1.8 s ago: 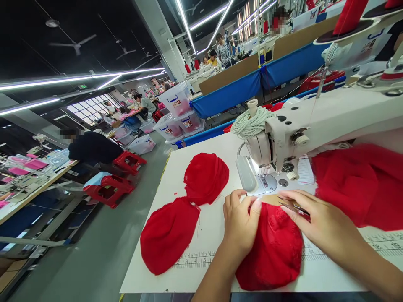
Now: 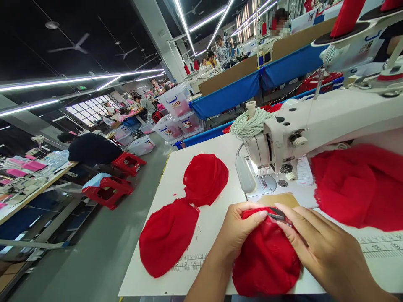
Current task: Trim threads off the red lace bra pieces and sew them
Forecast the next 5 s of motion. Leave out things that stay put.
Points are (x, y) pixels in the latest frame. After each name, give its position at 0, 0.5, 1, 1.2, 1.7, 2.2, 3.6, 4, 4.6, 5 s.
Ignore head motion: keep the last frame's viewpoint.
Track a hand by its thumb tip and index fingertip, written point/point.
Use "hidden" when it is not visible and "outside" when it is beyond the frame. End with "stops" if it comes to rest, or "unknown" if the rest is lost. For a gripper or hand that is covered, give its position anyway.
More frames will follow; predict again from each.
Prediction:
metal thread snips: (283, 218) (287, 219) (286, 220) (291, 220) (286, 220) (291, 217) (298, 216) (286, 218) (279, 215) (280, 213)
left hand: (272, 213)/(272, 215) (272, 214)/(270, 219) (273, 215)/(270, 221) (271, 214)/(269, 220) (272, 215)/(269, 221) (272, 216)/(271, 221) (276, 219)/(275, 222) stops
right hand: (283, 226)/(275, 206) (283, 223)/(274, 202) (279, 224)/(269, 208) (282, 222)/(271, 207) (282, 224)/(272, 208) (283, 218)/(272, 204) (281, 207)/(285, 221) (288, 225)/(276, 204) (293, 224)/(274, 210) (285, 219)/(272, 203)

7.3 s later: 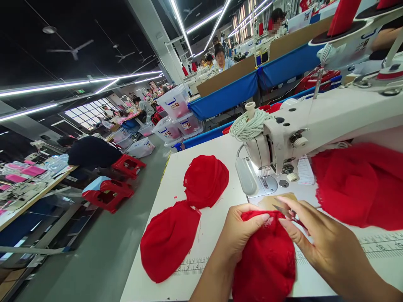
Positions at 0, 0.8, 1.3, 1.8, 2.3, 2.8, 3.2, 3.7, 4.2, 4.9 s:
metal thread snips: (291, 214) (282, 217) (289, 213) (297, 215) (293, 218) (280, 217) (278, 216) (276, 215) (281, 214) (281, 216)
left hand: (274, 216)/(270, 217) (274, 216)/(271, 216) (274, 217)/(269, 218) (276, 218)/(272, 222) (272, 214)/(271, 213) (268, 210)/(274, 217) (267, 211)/(275, 217) (266, 213)/(278, 217) (269, 211)/(278, 215) (268, 210)/(277, 210)
right hand: (285, 218)/(279, 202) (284, 225)/(276, 208) (290, 215)/(283, 227) (280, 209)/(283, 220) (290, 224)/(281, 207) (287, 228)/(277, 209) (286, 228)/(275, 210) (287, 228)/(275, 209) (283, 221)/(273, 211) (287, 226)/(277, 207)

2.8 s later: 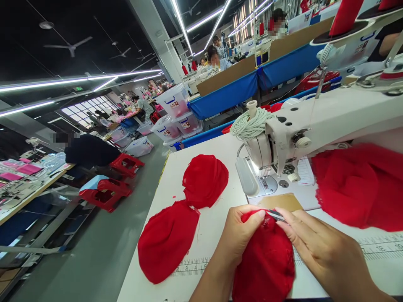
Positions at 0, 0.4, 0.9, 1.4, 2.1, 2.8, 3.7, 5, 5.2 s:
red lace bra cup piece: (265, 258) (266, 257) (265, 257) (266, 256) (265, 256) (269, 259) (283, 261) (277, 269) (277, 269)
metal thread snips: (281, 217) (278, 217) (276, 215) (281, 215) (281, 216) (296, 219) (314, 218) (291, 222) (293, 216)
left hand: (269, 211)/(274, 218) (268, 212)/(276, 218) (267, 213)/(278, 217) (269, 211)/(278, 216) (268, 211)/(278, 211) (270, 214)/(276, 216) (272, 216)/(266, 222) (279, 228)/(263, 221) (283, 232)/(266, 223)
right hand: (287, 229)/(277, 209) (286, 229)/(276, 210) (288, 229)/(275, 210) (283, 222)/(273, 212) (287, 227)/(277, 208) (279, 218)/(281, 227) (292, 213)/(294, 225) (274, 217)/(281, 232) (275, 214)/(282, 227)

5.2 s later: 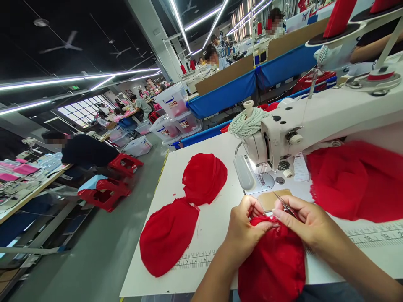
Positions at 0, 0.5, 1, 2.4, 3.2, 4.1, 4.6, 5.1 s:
red lace bra cup piece: (272, 258) (274, 263) (273, 259) (275, 258) (277, 256) (280, 255) (281, 261) (281, 259)
metal thread snips: (287, 209) (288, 212) (296, 219) (295, 220) (295, 218) (302, 223) stops
left hand: (278, 225)/(261, 216) (284, 225)/(274, 231) (268, 208)/(261, 217) (266, 205)/(261, 217) (262, 204)/(263, 217) (280, 226)/(272, 192) (281, 240)/(279, 194) (276, 235)/(280, 198)
right hand: (270, 208)/(277, 220) (272, 209)/(276, 219) (277, 216)/(284, 229) (280, 219)/(279, 220) (284, 218)/(279, 220) (307, 232)/(289, 220) unknown

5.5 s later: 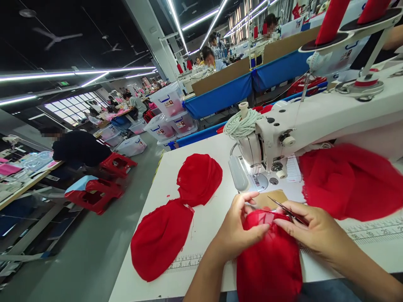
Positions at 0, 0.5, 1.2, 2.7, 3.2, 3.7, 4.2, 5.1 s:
red lace bra cup piece: (269, 257) (267, 261) (265, 263) (262, 269) (262, 268) (262, 268) (262, 267) (262, 264)
metal thread snips: (290, 213) (282, 217) (285, 212) (298, 224) (303, 221) (297, 208) (305, 206) (299, 225)
left hand: (272, 229)/(263, 201) (272, 223)/(267, 227) (276, 223)/(276, 230) (275, 227)/(284, 237) (273, 228)/(285, 235) (271, 229)/(283, 238) (272, 226)/(282, 238) (273, 220)/(282, 226)
right hand: (273, 218)/(273, 224) (266, 218)/(269, 222) (271, 208)/(272, 219) (280, 222)/(285, 233) (281, 215)/(286, 227) (283, 212)/(285, 221) (285, 209)/(288, 220) (297, 230)/(286, 223)

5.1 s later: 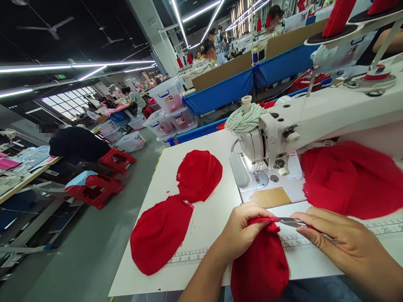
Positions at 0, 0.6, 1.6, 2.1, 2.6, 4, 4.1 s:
red lace bra cup piece: (261, 261) (262, 260) (272, 254) (269, 256) (270, 255) stops
metal thread snips: (300, 223) (293, 216) (293, 212) (295, 203) (290, 210) (301, 215) (296, 214)
left hand: (274, 218)/(282, 224) (273, 220)/(270, 222) (276, 220)/(267, 217) (273, 213)/(269, 217) (273, 213)/(267, 217) (273, 214)/(262, 219) (273, 215)/(263, 219)
right hand: (298, 228)/(286, 221) (276, 215)/(278, 226) (273, 214)/(271, 216) (283, 205)/(272, 208) (274, 216)/(270, 216) (275, 214)/(279, 223) (274, 215)/(277, 222)

